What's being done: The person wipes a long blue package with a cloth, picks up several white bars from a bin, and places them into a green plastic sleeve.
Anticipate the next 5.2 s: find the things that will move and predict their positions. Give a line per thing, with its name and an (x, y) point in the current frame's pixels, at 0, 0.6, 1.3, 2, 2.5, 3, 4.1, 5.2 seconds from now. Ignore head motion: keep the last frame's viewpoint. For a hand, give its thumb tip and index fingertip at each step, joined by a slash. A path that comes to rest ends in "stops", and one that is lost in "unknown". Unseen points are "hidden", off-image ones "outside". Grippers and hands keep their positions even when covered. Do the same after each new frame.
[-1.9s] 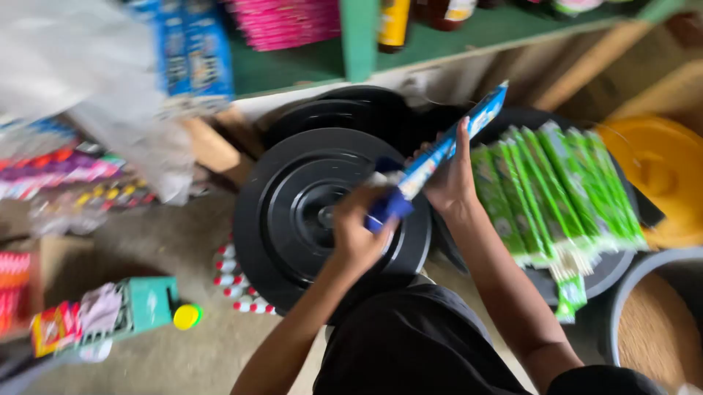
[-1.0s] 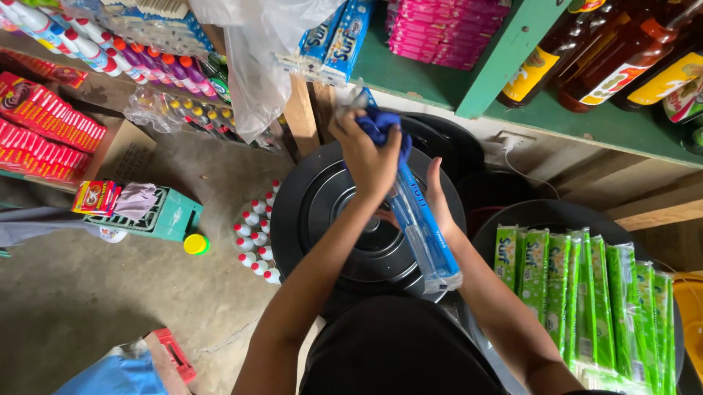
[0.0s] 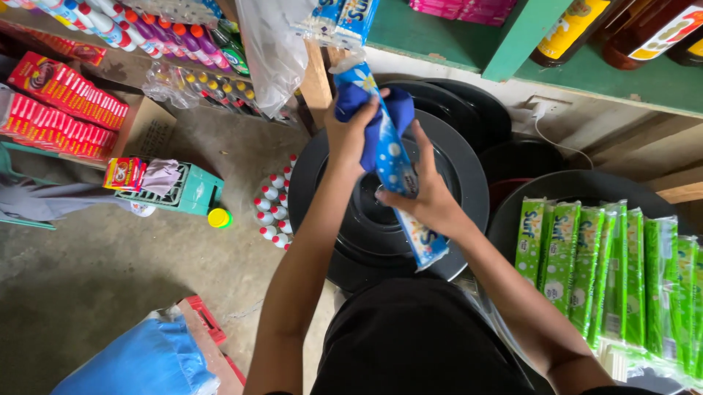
long blue detergent package: (393, 165) (397, 142) (392, 152) (380, 138) (416, 102) (371, 135) (354, 97) (298, 52)
dark blue cloth: (371, 112) (374, 100) (359, 59) (350, 65) (389, 201) (337, 74) (341, 127) (296, 174)
left hand: (376, 98)/(370, 83) (387, 90)/(342, 65) (374, 61)/(326, 22) (364, 79)/(324, 38) (403, 208)/(375, 168) (352, 70)/(323, 46) (355, 136)/(355, 130) (288, 163)/(290, 163)
right hand: (385, 195)/(411, 126) (403, 179)/(394, 167) (408, 185)/(398, 175) (380, 183)/(383, 172) (424, 151)/(413, 138) (376, 182)/(372, 164) (359, 129)/(358, 121) (276, 96)/(316, 55)

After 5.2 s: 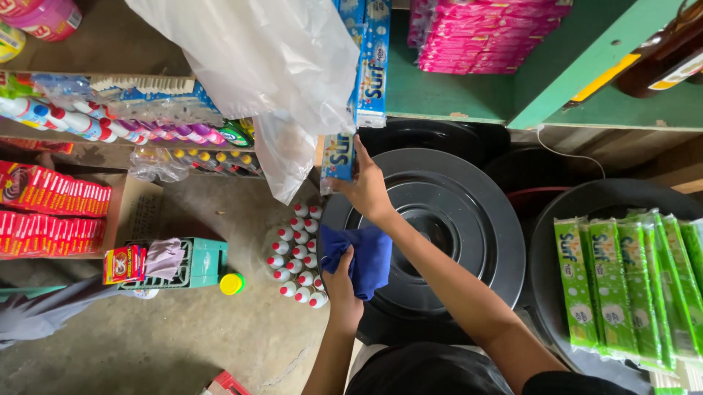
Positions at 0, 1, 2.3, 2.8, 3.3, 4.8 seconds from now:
dark blue cloth: (358, 257) (350, 257) (624, 239) (684, 243) outside (558, 267)
left hand: (349, 248)/(346, 244) (335, 247)/(336, 239) (613, 252)/(603, 244) (688, 247)/(672, 251) outside (568, 257)/(553, 254)
right hand: (327, 185)/(359, 136) (345, 106)/(357, 67) (664, 235)/(647, 252) outside (701, 260)/(683, 243) (595, 265)/(620, 255)

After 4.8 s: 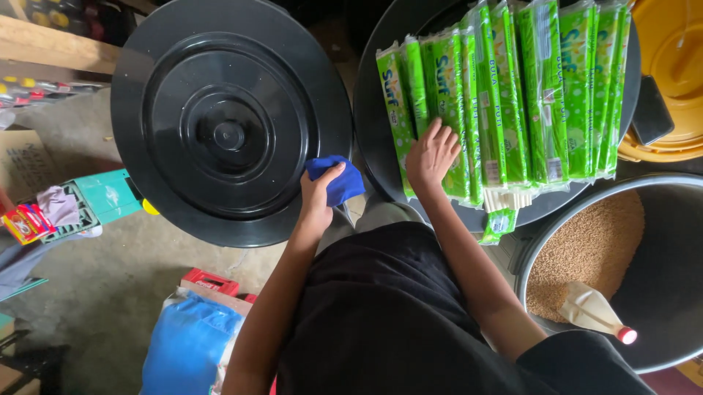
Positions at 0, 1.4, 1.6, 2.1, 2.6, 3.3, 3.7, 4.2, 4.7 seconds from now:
dark blue cloth: (335, 179) (359, 189) (303, 131) (202, 136) (100, 201) (19, 226) (52, 202) (87, 229) (1, 232)
long green detergent package: (397, 118) (349, 135) (341, 149) (310, 170) (224, 202) (153, 248) (169, 205) (129, 137) (45, 91)
left hand: (341, 166)/(335, 161) (373, 187)/(364, 179) (315, 123)/(299, 117) (218, 127)/(190, 123) (128, 193)/(97, 194) (10, 211)/(33, 201) (38, 192)/(60, 174) (101, 235)/(75, 208) outside
right hand: (416, 140)/(439, 119) (389, 206)/(376, 200) (382, 220)/(340, 175) (356, 238)/(309, 208) (254, 270)/(210, 230) (124, 301)/(130, 251) (134, 237)/(149, 214) (91, 166)/(123, 175) outside/(21, 122)

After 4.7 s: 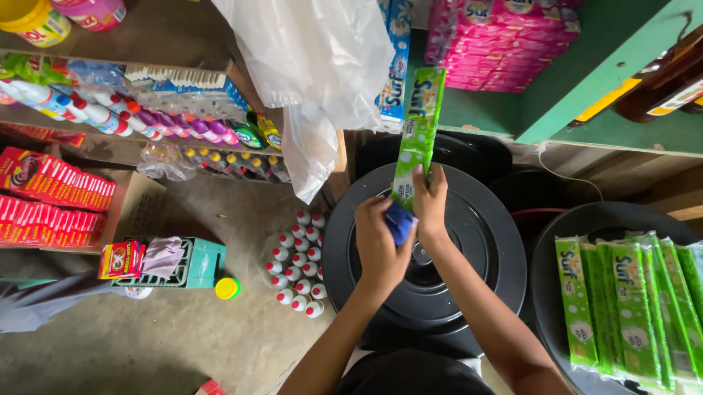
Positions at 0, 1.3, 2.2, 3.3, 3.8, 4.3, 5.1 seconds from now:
dark blue cloth: (399, 223) (376, 234) (366, 227) (354, 206) (359, 172) (373, 200) (382, 228)
long green detergent package: (413, 159) (400, 90) (428, 119) (423, 149) (399, 104) (396, 93) (416, 49)
left hand: (417, 218)/(391, 203) (382, 217)/(375, 215) (366, 213)/(363, 204) (381, 206)/(372, 193) (373, 164)/(363, 164) (363, 195)/(360, 192) (380, 233)/(369, 211)
right hand: (418, 164)/(416, 168) (385, 170)/(405, 121) (418, 196)/(434, 150) (408, 147)/(427, 124) (385, 158)/(408, 126) (374, 172)/(408, 107) (423, 173)/(441, 150)

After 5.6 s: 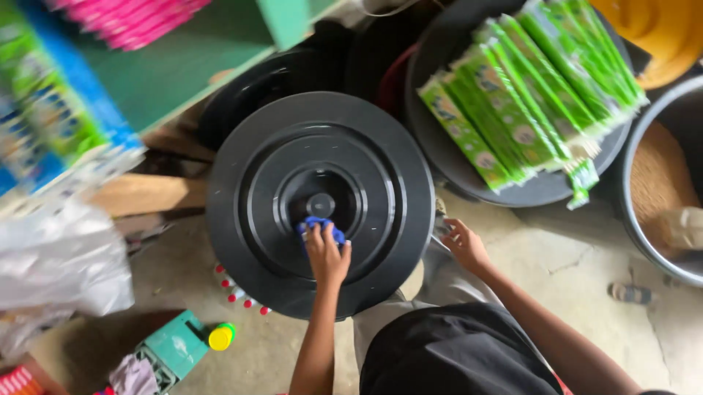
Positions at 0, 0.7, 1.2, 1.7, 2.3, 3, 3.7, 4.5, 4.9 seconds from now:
dark blue cloth: (322, 230) (334, 201) stops
white ridged bar: hidden (572, 160) (572, 163) (590, 173) (598, 160) (625, 142) (629, 132) (588, 190) (571, 177)
left hand: (346, 244)/(332, 223) (545, 213)/(543, 202) (561, 167)/(543, 173) (571, 190)/(566, 197) (574, 179)/(565, 178) (605, 137)/(603, 129) (605, 133)/(598, 124) (561, 206)/(551, 212) (545, 190)/(533, 197)
right hand: (442, 238)/(445, 221) (567, 174)/(611, 147) (568, 170)/(596, 152) (597, 149)/(586, 151) (604, 151)/(590, 155) (580, 159)/(568, 157) (589, 164)/(578, 165) (600, 159)/(599, 160) (574, 154)/(592, 140)

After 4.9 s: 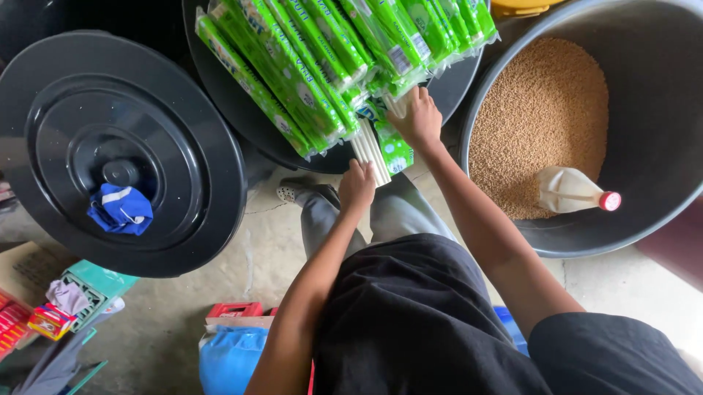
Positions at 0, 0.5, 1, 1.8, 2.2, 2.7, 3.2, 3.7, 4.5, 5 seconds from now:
white ridged bar: (398, 104) (397, 113) (399, 146) (324, 214) (231, 248) (102, 333) (58, 354) outside outside outside
green plastic sleeve: (393, 147) (393, 147) (408, 153) (433, 164) (273, 239) (136, 310) (62, 347) (3, 394) outside outside
left hand: (366, 159)/(358, 166) (375, 84)/(373, 92) (419, 156)/(413, 143) (334, 210)/(329, 194) (247, 241)/(241, 218) (116, 324)/(90, 309) (75, 351)/(64, 340) (1, 385)/outside outside outside
right hand: (388, 114)/(410, 91) (397, 135)/(417, 108) (400, 173)/(412, 153) (438, 168)/(443, 164) (307, 278)/(287, 256) (117, 311)/(106, 273) outside outside outside outside

